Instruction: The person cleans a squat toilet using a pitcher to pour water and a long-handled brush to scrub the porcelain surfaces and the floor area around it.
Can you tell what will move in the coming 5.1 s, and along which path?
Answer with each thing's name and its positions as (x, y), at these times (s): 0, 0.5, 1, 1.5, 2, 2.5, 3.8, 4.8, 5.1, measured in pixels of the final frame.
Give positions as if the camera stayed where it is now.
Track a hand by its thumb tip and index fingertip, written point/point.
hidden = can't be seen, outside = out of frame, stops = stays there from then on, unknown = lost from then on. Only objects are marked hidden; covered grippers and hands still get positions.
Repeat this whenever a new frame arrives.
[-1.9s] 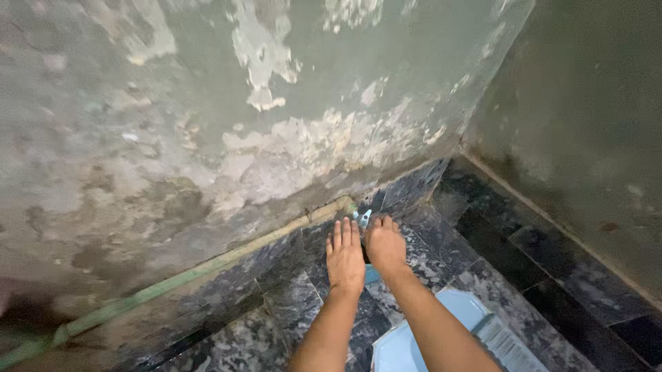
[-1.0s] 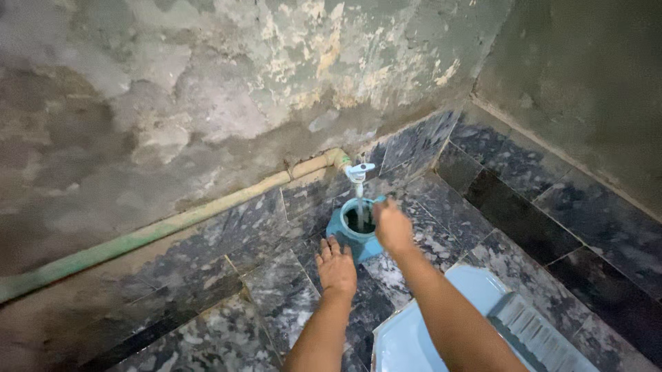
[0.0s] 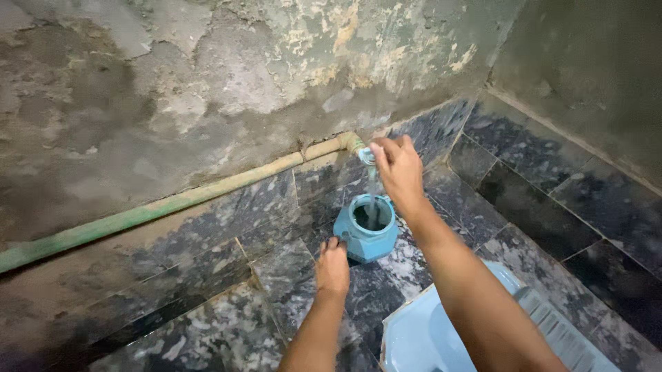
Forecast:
blue plastic pitcher: (367, 229) (367, 229) (367, 229) (367, 229) (367, 229) (367, 229) (377, 229) (512, 332) (507, 344)
pale blue tap handle: (375, 152) (377, 137) (377, 137) (377, 137) (377, 137) (378, 136) (365, 127) stops
left hand: (339, 255)/(342, 246) (342, 253)/(342, 235) (343, 249)/(341, 227) (345, 250)/(341, 227) (380, 174)/(364, 152) (378, 146)/(376, 130) (372, 148)/(368, 134) (514, 299)/(504, 301) (528, 328)/(515, 318)
right hand: (375, 147)/(381, 133) (385, 173)/(399, 154) (386, 237)/(382, 216) (390, 240)/(381, 216) (386, 237)/(380, 219) (390, 233)/(383, 217) (396, 214)/(407, 206) (508, 319)/(510, 296) (568, 368)/(559, 351)

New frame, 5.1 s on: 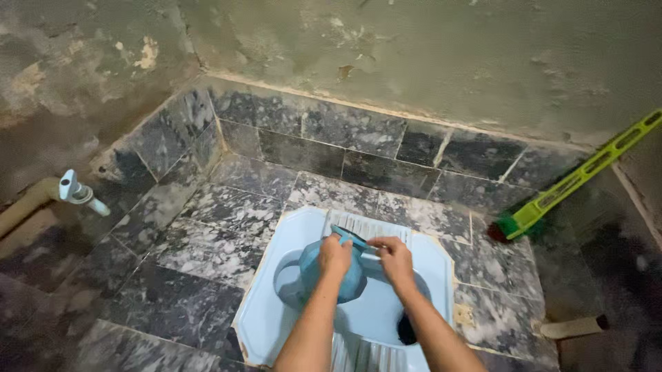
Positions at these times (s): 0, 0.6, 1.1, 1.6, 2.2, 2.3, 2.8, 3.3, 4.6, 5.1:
blue plastic pitcher: (333, 269) (359, 272) (314, 255) (286, 237) (223, 253) (206, 256) (154, 334) outside (340, 256) (231, 259)
left hand: (350, 241)/(342, 240) (368, 239)/(358, 233) (328, 223)/(319, 219) (298, 216)/(285, 209) (241, 231)/(234, 222) (227, 236)/(221, 226) (175, 299)/(183, 280) outside/(233, 348) (354, 228)/(347, 220) (254, 227)/(247, 220)
right hand: (381, 250)/(372, 243) (382, 264)/(392, 243) (337, 250)/(345, 235) (312, 228)/(319, 229) (268, 237)/(275, 239) (256, 243)/(263, 245) (230, 317)/(235, 314) outside outside outside

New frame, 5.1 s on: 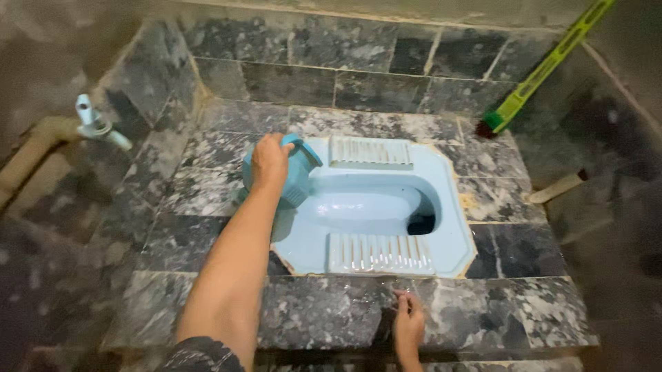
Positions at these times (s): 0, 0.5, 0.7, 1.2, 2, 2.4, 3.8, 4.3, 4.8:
blue plastic pitcher: (282, 173) (259, 239) (257, 267) (261, 283) (223, 228) (195, 216) (189, 226) (189, 226) hidden
left hand: (291, 146)/(282, 142) (263, 213)/(257, 200) (268, 244)/(265, 232) (272, 271)/(271, 253) (187, 233)/(179, 223) (175, 242)/(165, 236) (435, 286)/(443, 252) outside/(529, 354) outside
right hand: (403, 297)/(398, 293) (390, 294)/(386, 290) (385, 294)/(380, 291) (378, 298)/(376, 295) (231, 230)/(254, 199) (202, 219)/(203, 205) (446, 277)/(458, 251) outside/(538, 358) outside

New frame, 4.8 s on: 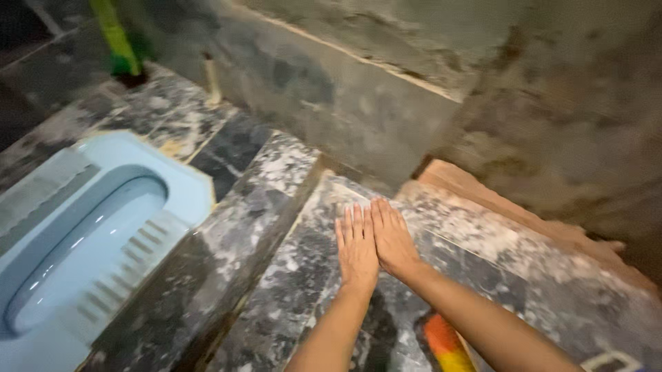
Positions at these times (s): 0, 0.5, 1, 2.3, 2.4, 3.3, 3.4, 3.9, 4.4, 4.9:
yellow and red detergent packet: hidden outside outside (535, 371) (518, 347) (446, 286) (437, 292) (408, 271) (369, 249) (369, 249)
left hand: (370, 236)/(364, 207) (442, 251)/(444, 221) (515, 301)/(528, 270) (528, 324)/(533, 294) (516, 313)/(525, 286) (416, 279)/(427, 263) (411, 279)/(421, 263) (385, 256)/(381, 240) (337, 272)/(335, 254) (87, 325)/(88, 316)
right hand: (375, 233)/(376, 202) (449, 254)/(458, 221) (523, 305)/(543, 273) (527, 315)/(535, 312) (510, 306)/(514, 298) (415, 288)/(414, 277) (401, 286)/(397, 271) (394, 255)/(395, 248) (363, 196)/(362, 194) (156, 248)/(157, 244)

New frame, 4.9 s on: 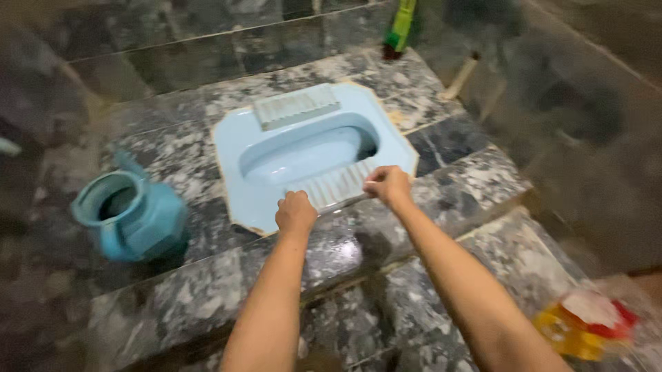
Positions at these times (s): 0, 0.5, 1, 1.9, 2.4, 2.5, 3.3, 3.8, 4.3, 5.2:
left hand: (304, 206)/(304, 201) (283, 203)/(285, 193) (301, 193)/(305, 184) (308, 160)/(312, 145) (325, 117)/(325, 103) (318, 111)/(319, 98) (252, 132)/(250, 120) (210, 121)/(209, 113) (235, 139)/(240, 133) (305, 131)/(305, 115)
right hand: (367, 186)/(369, 184) (359, 165)/(359, 161) (353, 175)/(355, 175) (367, 78)/(366, 80) (343, 70)/(344, 69) (336, 68)/(337, 68) (251, 79)/(247, 76) (233, 149)/(229, 146) (285, 178)/(279, 176) (337, 87)/(338, 86)

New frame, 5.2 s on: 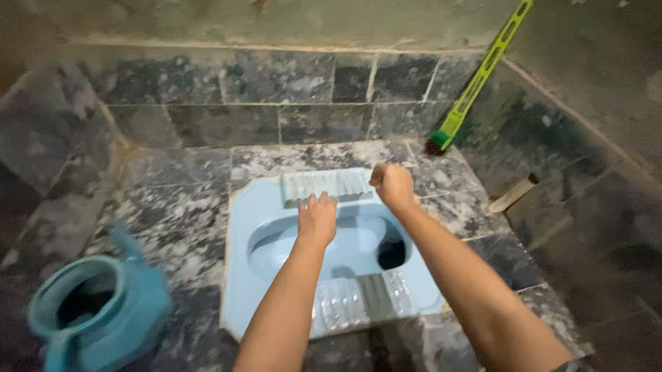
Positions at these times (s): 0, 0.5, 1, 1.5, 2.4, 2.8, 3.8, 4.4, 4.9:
long-handled green toilet brush: (484, 72) (484, 72) (484, 72) (484, 72) (485, 82) (494, 111) (503, 220) (449, 209) (378, 227)
left hand: (328, 225)/(331, 206) (389, 201)/(385, 180) (432, 186)/(431, 166) (451, 210)/(445, 190) (462, 235)/(456, 219) (450, 240)/(450, 220) (472, 204)/(485, 213) (374, 207)/(371, 198) (331, 225)/(324, 203)
right hand: (373, 182)/(374, 181) (409, 189)/(403, 188) (442, 173)/(443, 166) (455, 152)/(458, 151) (468, 103)/(467, 94) (447, 143)/(460, 127) (502, 233)/(518, 215) (447, 226)/(449, 209) (381, 254)/(383, 227)

